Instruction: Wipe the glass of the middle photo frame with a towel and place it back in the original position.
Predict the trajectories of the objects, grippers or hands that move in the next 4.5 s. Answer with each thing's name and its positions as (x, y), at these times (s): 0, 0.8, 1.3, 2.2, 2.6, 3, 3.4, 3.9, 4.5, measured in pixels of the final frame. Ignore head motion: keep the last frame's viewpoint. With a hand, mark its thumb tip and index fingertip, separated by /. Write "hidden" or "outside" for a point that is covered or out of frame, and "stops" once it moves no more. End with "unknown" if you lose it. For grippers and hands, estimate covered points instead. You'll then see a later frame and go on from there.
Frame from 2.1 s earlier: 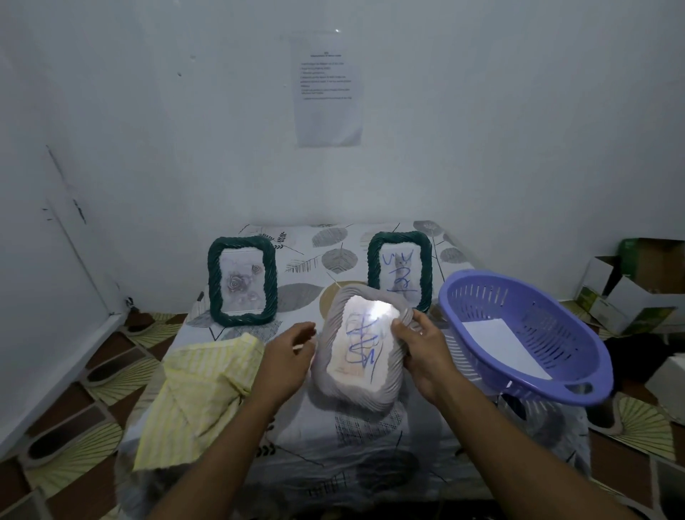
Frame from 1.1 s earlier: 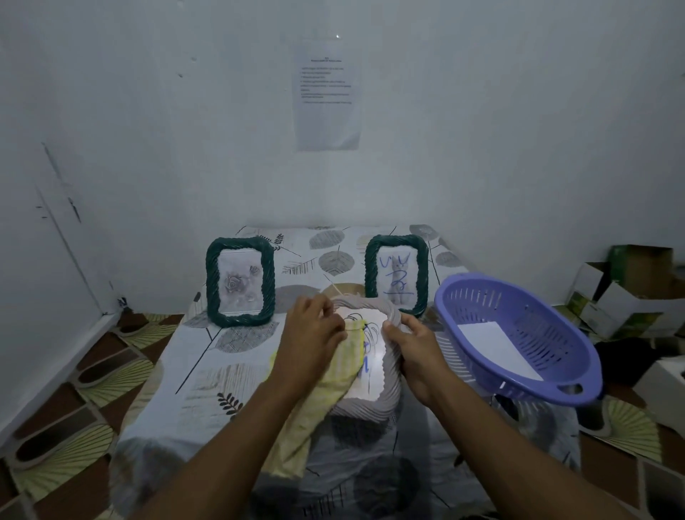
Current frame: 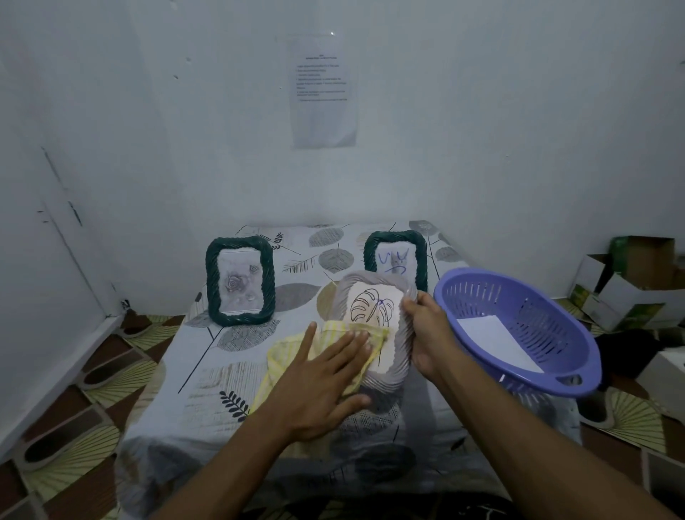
gray photo frame with leaf drawing: (371, 327) (379, 330) (386, 316) (374, 328) (377, 333) (385, 323) (384, 333) (398, 326) (352, 339)
yellow striped towel: (312, 365) (344, 356) (345, 362) (338, 344) (339, 343) (329, 381) (329, 370) (320, 377) (234, 377)
left hand: (367, 391)/(367, 338) (373, 388)/(385, 349) (366, 369)/(366, 333) (384, 386)/(383, 331) (383, 372)/(388, 327) (343, 374)/(335, 329) (367, 367)/(357, 322) (351, 391)/(341, 348) (254, 386)/(253, 356)
right hand: (402, 302)/(394, 298) (410, 303)/(400, 299) (421, 290)/(414, 286) (407, 296)/(394, 292) (412, 300)/(399, 296) (421, 297)/(411, 298) (418, 305)/(408, 305) (434, 302)/(422, 297) (388, 309)/(376, 303)

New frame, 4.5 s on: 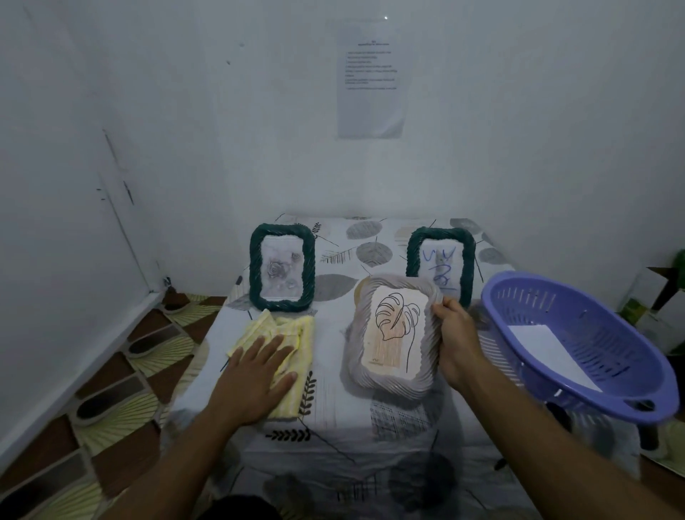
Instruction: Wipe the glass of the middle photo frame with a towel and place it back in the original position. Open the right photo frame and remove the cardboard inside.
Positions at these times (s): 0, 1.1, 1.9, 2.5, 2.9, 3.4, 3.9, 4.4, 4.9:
gray photo frame with leaf drawing: (394, 336) (363, 261) (359, 258) (363, 267) stops
yellow striped towel: (275, 362) (261, 362) stops
green photo frame with blue scribbles: (441, 265) (441, 265) (441, 265) (441, 265) (437, 267) (437, 272) (433, 297) (409, 320) (419, 319)
left hand: (293, 374)/(291, 344) (330, 250)/(343, 260) (339, 280)/(322, 263) (365, 356)/(357, 329) (365, 355)/(358, 327) (366, 355)/(359, 327) (373, 315)/(373, 302) (382, 313)/(391, 309) (401, 304)/(399, 287)
right hand: (433, 308)/(421, 301) (394, 248)/(382, 249) (389, 281)/(391, 275) (400, 347)/(399, 339) (446, 249)/(447, 234) (468, 249)/(467, 245) (472, 264)/(465, 258) (445, 285)/(446, 275) (420, 279)/(417, 283)

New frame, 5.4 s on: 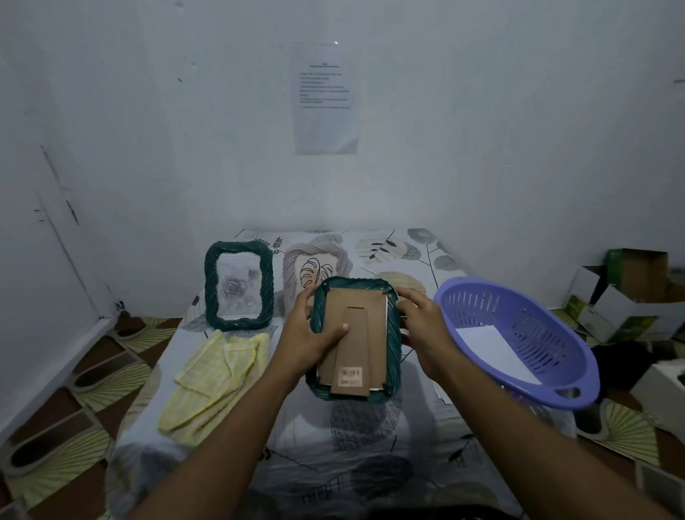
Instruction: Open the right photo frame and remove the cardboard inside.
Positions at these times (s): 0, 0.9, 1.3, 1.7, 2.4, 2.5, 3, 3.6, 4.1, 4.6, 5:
green photo frame with blue scribbles: (354, 339) (357, 358) (353, 335) (356, 333) (354, 334) (355, 334) (373, 360) (383, 375) (380, 374) (382, 374) (387, 375)
brown cardboard backing: (353, 341) (357, 359) (353, 336) (357, 334) (354, 335) (355, 335) (374, 359) (385, 372) (381, 369) (382, 368) (387, 371)
left hand: (349, 319)/(322, 284) (316, 319)/(323, 303) (311, 325)/(312, 318) (338, 368)/(316, 313) (323, 365)/(319, 311) (324, 365)/(317, 311) (340, 353)/(351, 347) (361, 363)/(354, 357) (361, 369)/(373, 361) (363, 359)/(359, 343) (364, 358)/(361, 341)
right hand: (398, 304)/(385, 289) (388, 307)/(385, 302) (389, 320)/(388, 310) (382, 361)/(392, 320) (384, 368)/(389, 323) (388, 365)/(388, 321) (412, 355)/(399, 356) (413, 366)/(408, 361) (371, 384)/(396, 373) (375, 376)/(395, 351) (381, 373)/(399, 358)

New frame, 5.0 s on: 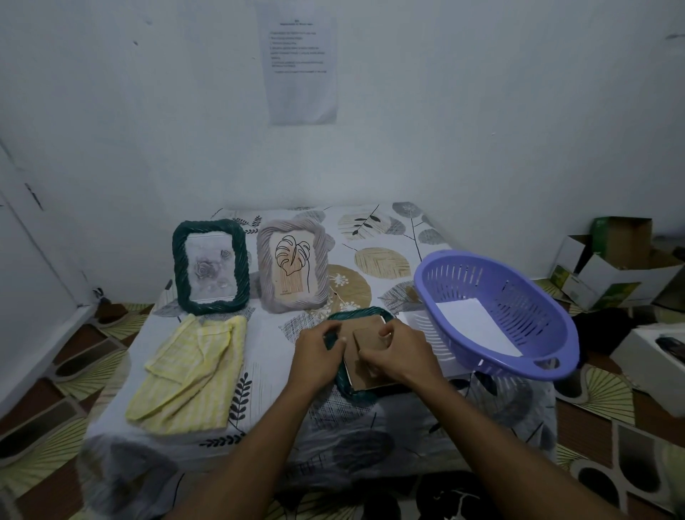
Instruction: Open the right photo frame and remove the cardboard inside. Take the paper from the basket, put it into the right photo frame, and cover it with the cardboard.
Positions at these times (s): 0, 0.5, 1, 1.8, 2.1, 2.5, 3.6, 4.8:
green photo frame with blue scribbles: (367, 353) (363, 349) (358, 358) (357, 362) (356, 360) (354, 360) (355, 356) (350, 361)
brown cardboard backing: (366, 350) (362, 347) (355, 354) (350, 349) (347, 350) (318, 345) (277, 360) (262, 362)
left hand: (342, 337)/(339, 320) (324, 355)/(333, 336) (321, 350)/(328, 329) (327, 336)/(328, 331) (320, 337)/(323, 335) (292, 333)/(297, 331) (287, 358)/(279, 336) (337, 352)/(323, 345)
right hand: (359, 352)/(379, 335) (364, 348)/(376, 340) (370, 355)/(374, 341) (381, 339)/(376, 335) (384, 341)/(376, 331) (370, 348)/(375, 337) (376, 345)/(377, 332) (376, 349)/(375, 337)

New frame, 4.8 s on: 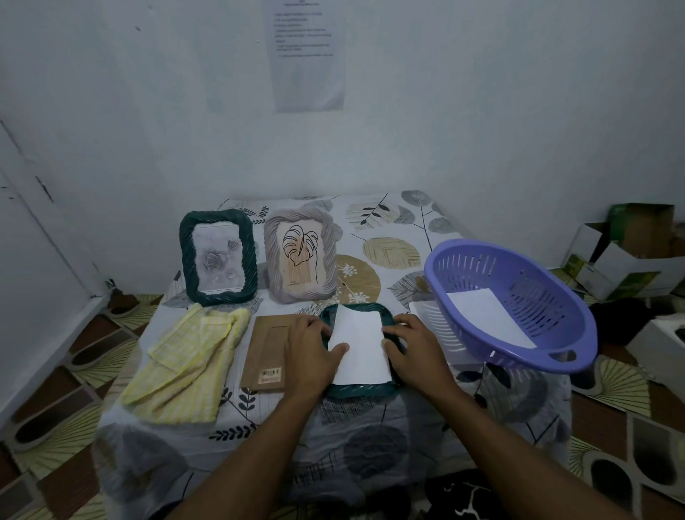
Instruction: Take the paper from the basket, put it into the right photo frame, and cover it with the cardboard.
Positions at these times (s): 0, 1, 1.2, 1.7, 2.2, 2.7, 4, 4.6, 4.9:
white paper sheet: (359, 344) (426, 317) (446, 319) (444, 337) stops
white paper sheet: (488, 317) hidden hidden hidden (476, 324) (476, 322) (353, 311) (354, 341) (358, 343)
left hand: (347, 343)/(332, 336) (395, 307)/(395, 309) (419, 312)/(421, 312) (419, 291)/(422, 296) (442, 287)/(426, 267) (443, 284)/(427, 264) (337, 293)/(340, 284) (329, 330)/(327, 296) (335, 335)/(335, 308)
right hand: (385, 340)/(385, 328) (450, 297)/(452, 282) (454, 293)/(455, 279) (451, 289)/(450, 300) (450, 312)/(474, 307) (455, 307)/(472, 304) (379, 294)/(382, 276) (378, 330)/(379, 307) (382, 332)/(380, 310)

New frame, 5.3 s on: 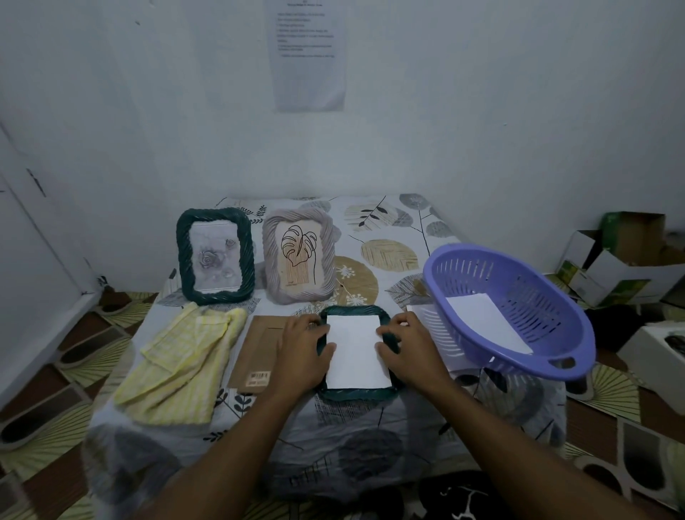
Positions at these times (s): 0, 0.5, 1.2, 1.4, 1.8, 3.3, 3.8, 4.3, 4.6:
brown cardboard backing: (257, 353) (257, 353) (269, 348) (271, 349) (307, 322) (349, 354) stops
left hand: (333, 341)/(327, 325) (323, 340)/(319, 325) (273, 346)/(254, 344) (274, 344)/(259, 346) (316, 302)/(297, 306) (327, 344)/(328, 336) (328, 347)/(324, 342) (327, 345)/(323, 315) (328, 344)/(324, 330)
right hand: (376, 342)/(378, 330) (367, 340)/(369, 328) (370, 334)/(371, 323) (370, 334)/(371, 323) (359, 301)/(361, 287) (366, 342)/(365, 329) (366, 336)/(376, 311) (366, 335)/(371, 310) (365, 331)/(370, 308)

